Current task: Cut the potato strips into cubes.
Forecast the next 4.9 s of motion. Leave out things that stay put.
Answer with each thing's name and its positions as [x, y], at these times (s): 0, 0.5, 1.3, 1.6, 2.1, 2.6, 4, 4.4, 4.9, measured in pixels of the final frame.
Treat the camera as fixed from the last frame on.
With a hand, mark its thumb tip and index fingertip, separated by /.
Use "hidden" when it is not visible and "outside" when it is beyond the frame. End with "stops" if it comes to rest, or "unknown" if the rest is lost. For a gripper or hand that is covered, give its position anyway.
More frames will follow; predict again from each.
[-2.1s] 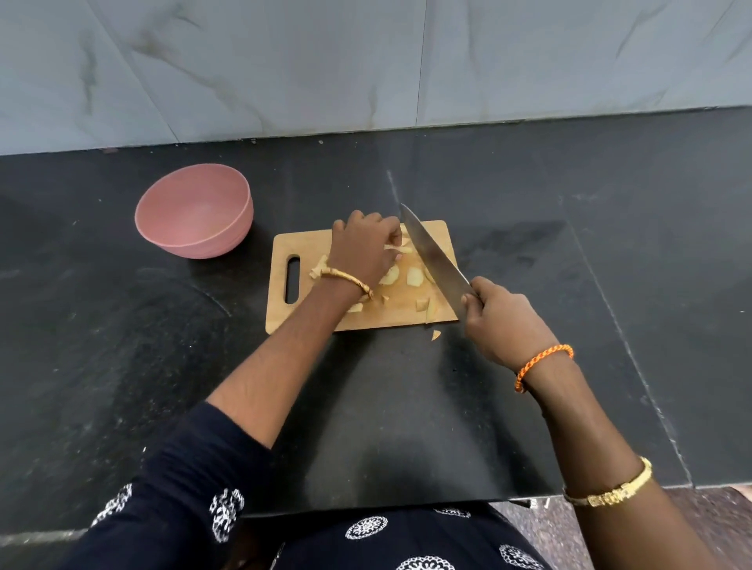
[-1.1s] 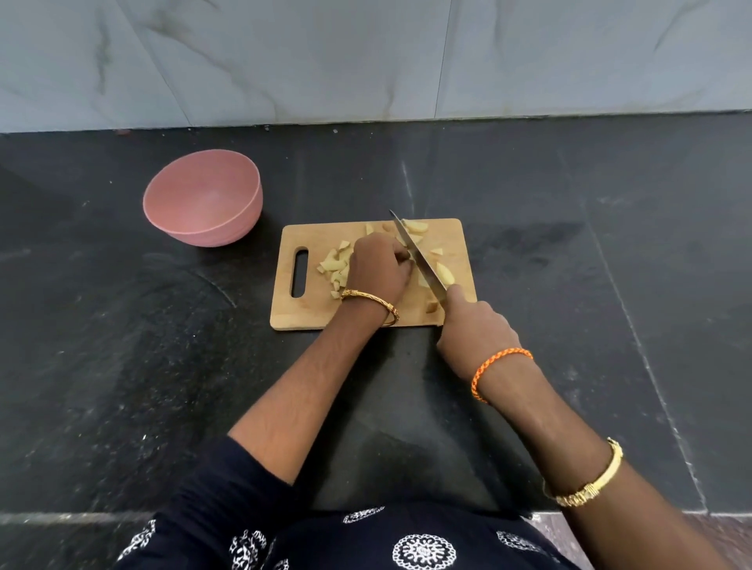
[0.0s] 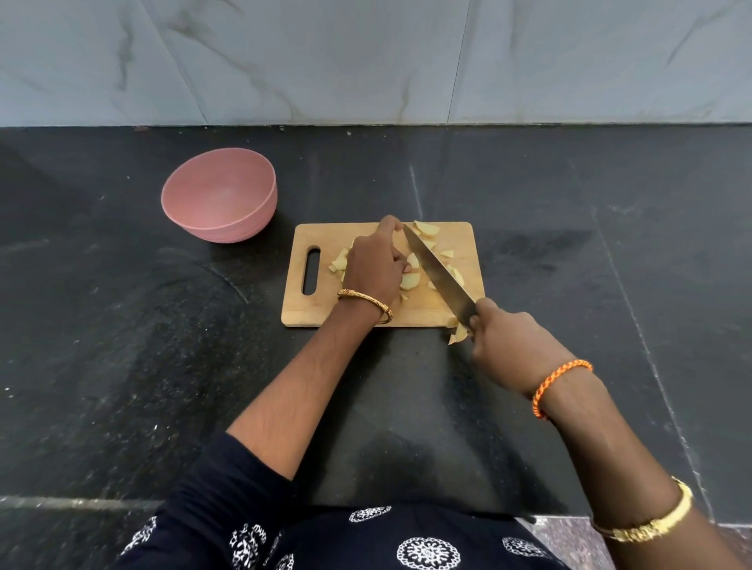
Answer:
chef's knife with black handle: [458, 302] [452, 308] [464, 285] [466, 293] [463, 284] [478, 291] [479, 284] [481, 290] [472, 286]
pile of chopped potato: [388, 261] [401, 262] [404, 265] [403, 267] [403, 266] [404, 265] [406, 270] [397, 267] [395, 266]
left hand: [406, 257]/[403, 226] [396, 252]/[389, 219] [423, 240]/[424, 236] [419, 237]/[422, 239] [414, 236]/[416, 238] [413, 239]/[413, 238] [430, 235]/[429, 225] [425, 235]/[425, 227] [416, 237]/[420, 233]
right hand: [468, 326]/[472, 327] [469, 348]/[465, 328] [470, 302]/[470, 303] [476, 327]/[477, 309] [474, 305]/[472, 303] [494, 312]/[492, 310] [487, 291]/[483, 302] [494, 326]/[495, 311] [485, 303]/[482, 307]

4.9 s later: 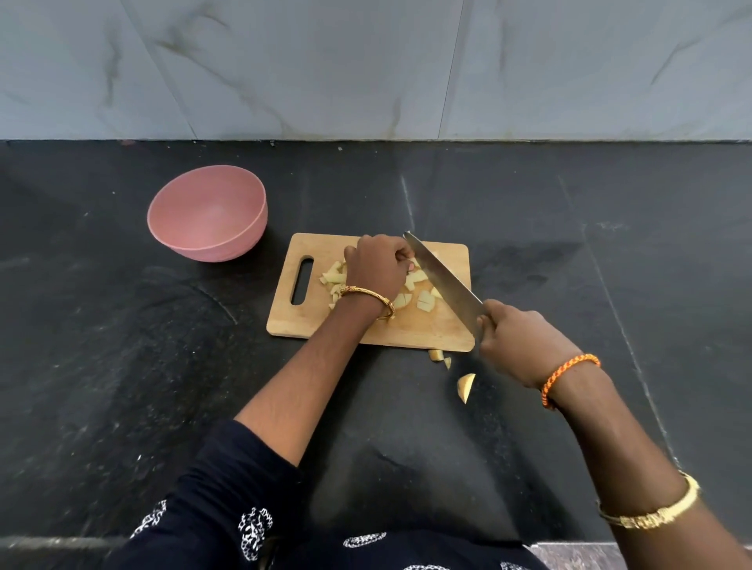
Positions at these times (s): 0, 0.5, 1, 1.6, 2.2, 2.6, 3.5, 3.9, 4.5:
chef's knife with black handle: [465, 307] [478, 318] [461, 308] [479, 322] [465, 360] [440, 360] [544, 316] [527, 329] [454, 352]
pile of chopped potato: [388, 284] [387, 285] [385, 283] [388, 285] [392, 292] [391, 287] [370, 293] [370, 293] [379, 285]
potato slice: hidden hidden hidden hidden [487, 317] [487, 317] [490, 318] [473, 303] hidden
left hand: [409, 256]/[413, 251] [409, 255]/[410, 256] [399, 253]/[397, 237] [391, 236]/[384, 227] [391, 272]/[376, 245] [405, 304]/[392, 290] [514, 326]/[496, 300] [477, 296]/[473, 287] [423, 322]/[418, 310]
right hand: [478, 324]/[475, 328] [492, 341]/[491, 345] [472, 332]/[468, 323] [490, 337]/[491, 354] [477, 377]/[479, 391] [449, 378]/[453, 385] [549, 323]/[546, 351] [534, 340]/[541, 372] [468, 370]/[473, 378]

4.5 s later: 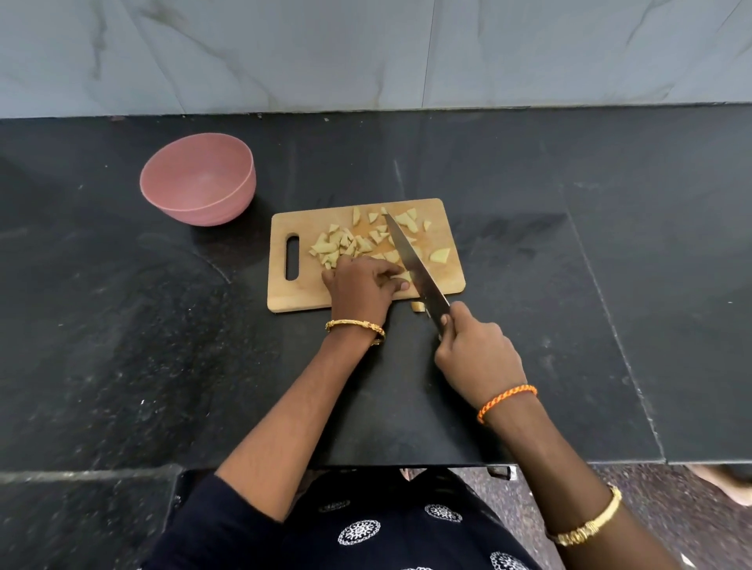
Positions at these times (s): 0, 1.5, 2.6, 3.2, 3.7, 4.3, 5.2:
chef's knife with black handle: [434, 299] [434, 287] [450, 274] [461, 286] [457, 285] [459, 277] [463, 278]
left hand: [406, 275]/[401, 264] [388, 262]/[369, 241] [378, 258]/[379, 250] [443, 306]/[431, 297] [419, 292]/[416, 292] [402, 255]/[390, 252] [414, 275]/[407, 262]
right hand: [446, 313]/[452, 322] [446, 302]/[451, 314] [464, 288]/[463, 301] [473, 297]/[470, 316] [466, 295]/[463, 313] [467, 286]/[464, 299] [472, 287]/[466, 301]

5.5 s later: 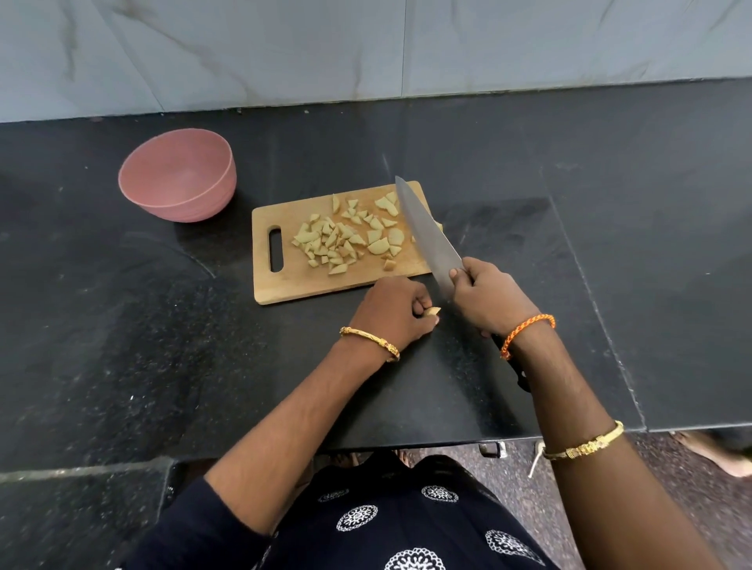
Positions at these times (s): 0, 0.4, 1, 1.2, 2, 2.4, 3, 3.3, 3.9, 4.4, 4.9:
chef's knife with black handle: [444, 260] [456, 256] [440, 261] [441, 264] [437, 260] [433, 263] [446, 272] [436, 266] [426, 265] [422, 264] [440, 254]
potato wedge: [431, 311] [420, 236] [412, 243] [416, 246] [412, 245] hidden hidden hidden hidden hidden hidden
left hand: [435, 319]/[427, 310] [416, 270]/[407, 263] [404, 244]/[406, 235] [407, 248]/[411, 241] [408, 252]/[406, 245] [403, 252]/[405, 245] [398, 250]/[400, 243] [393, 250]/[387, 230] [392, 249]/[380, 224] [397, 248]/[384, 223] [384, 222]/[385, 222]
right hand: [452, 268]/[450, 285] [465, 264]/[465, 286] [451, 276]/[455, 289] [453, 280]/[456, 293] [450, 272]/[453, 285] [443, 275]/[445, 283] [459, 285]/[463, 299] [446, 278]/[448, 290] [441, 278]/[446, 286] [436, 288]/[437, 278] [452, 268]/[452, 285]

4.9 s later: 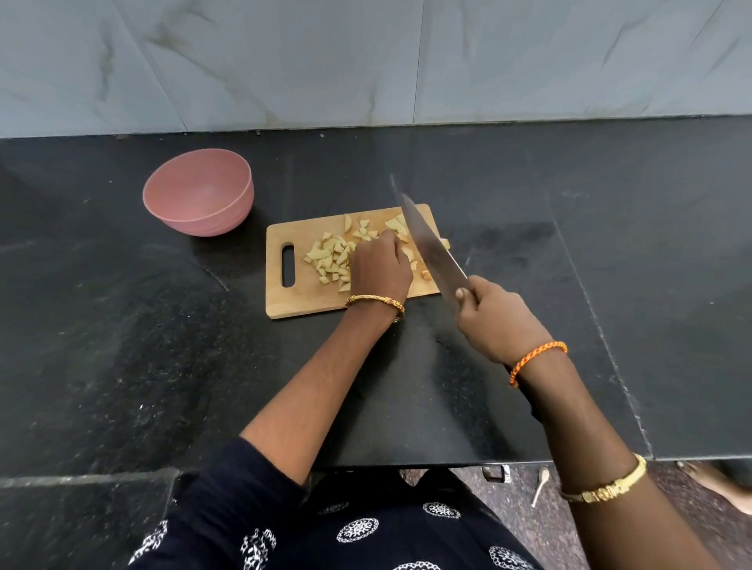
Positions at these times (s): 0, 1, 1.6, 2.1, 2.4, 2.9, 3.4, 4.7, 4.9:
chef's knife with black handle: [449, 275] [421, 280] [475, 275] [461, 274] [457, 275] [450, 271] [451, 272] [427, 298] [424, 294]
pile of chopped potato: [349, 251] [335, 244] [335, 244] [352, 249] [352, 249] [351, 250] [371, 249] [368, 245] [367, 245]
left hand: [394, 242]/[395, 242] [426, 226]/[427, 226] [372, 231]/[376, 213] [434, 254]/[427, 246] [433, 251]/[426, 247] [421, 243]/[422, 242] [396, 240]/[393, 236] [389, 258]/[387, 251] [389, 259]/[384, 251]
right hand: [460, 289]/[460, 306] [426, 278]/[418, 294] [479, 275]/[477, 298] [470, 285]/[471, 302] [468, 287]/[473, 303] [458, 290]/[464, 298] [462, 281]/[464, 298] [436, 308]/[442, 326] [433, 306]/[436, 319]

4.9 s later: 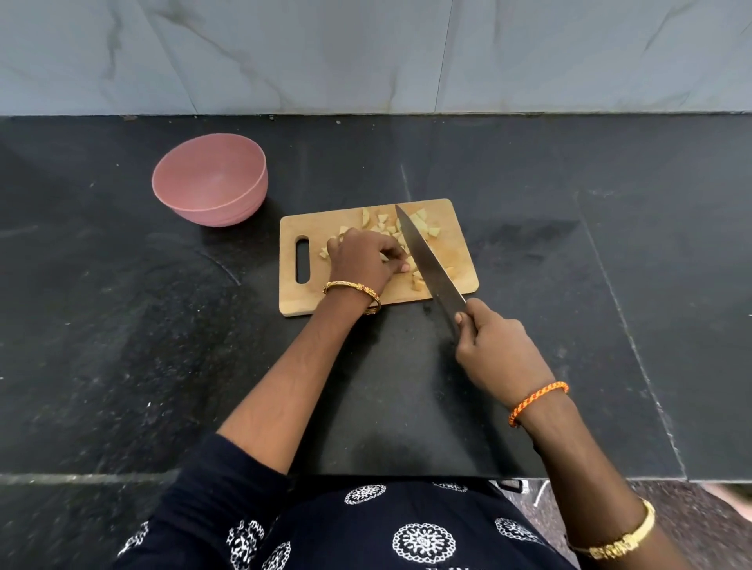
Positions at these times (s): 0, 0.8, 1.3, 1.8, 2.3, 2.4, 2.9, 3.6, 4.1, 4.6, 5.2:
chef's knife with black handle: [448, 296] [435, 289] [437, 291] [437, 291] [479, 250] [476, 248] [445, 261] [416, 246] [395, 248] [420, 258] [405, 254]
pile of chopped potato: [387, 242] [380, 241] [381, 242] [381, 242] [384, 249] [385, 249] [392, 249] [371, 254] stops
left hand: [409, 257]/[404, 248] [399, 260]/[403, 254] [408, 261]/[403, 248] [399, 247]/[394, 244] [338, 226]/[326, 218] [341, 230]/[323, 221] [356, 208]/[354, 205] [362, 212]/[356, 212] [351, 224]/[349, 214] [355, 221]/[347, 217] [348, 225]/[345, 217]
right hand: [457, 310]/[460, 324] [442, 310]/[446, 314] [446, 310]/[446, 318] [446, 311]/[446, 315] [490, 264]/[490, 277] [491, 261]/[490, 274] [460, 269]/[462, 277] [427, 253]/[426, 270] [407, 260]/[405, 263] [435, 270]/[435, 268] [417, 267]/[416, 260]

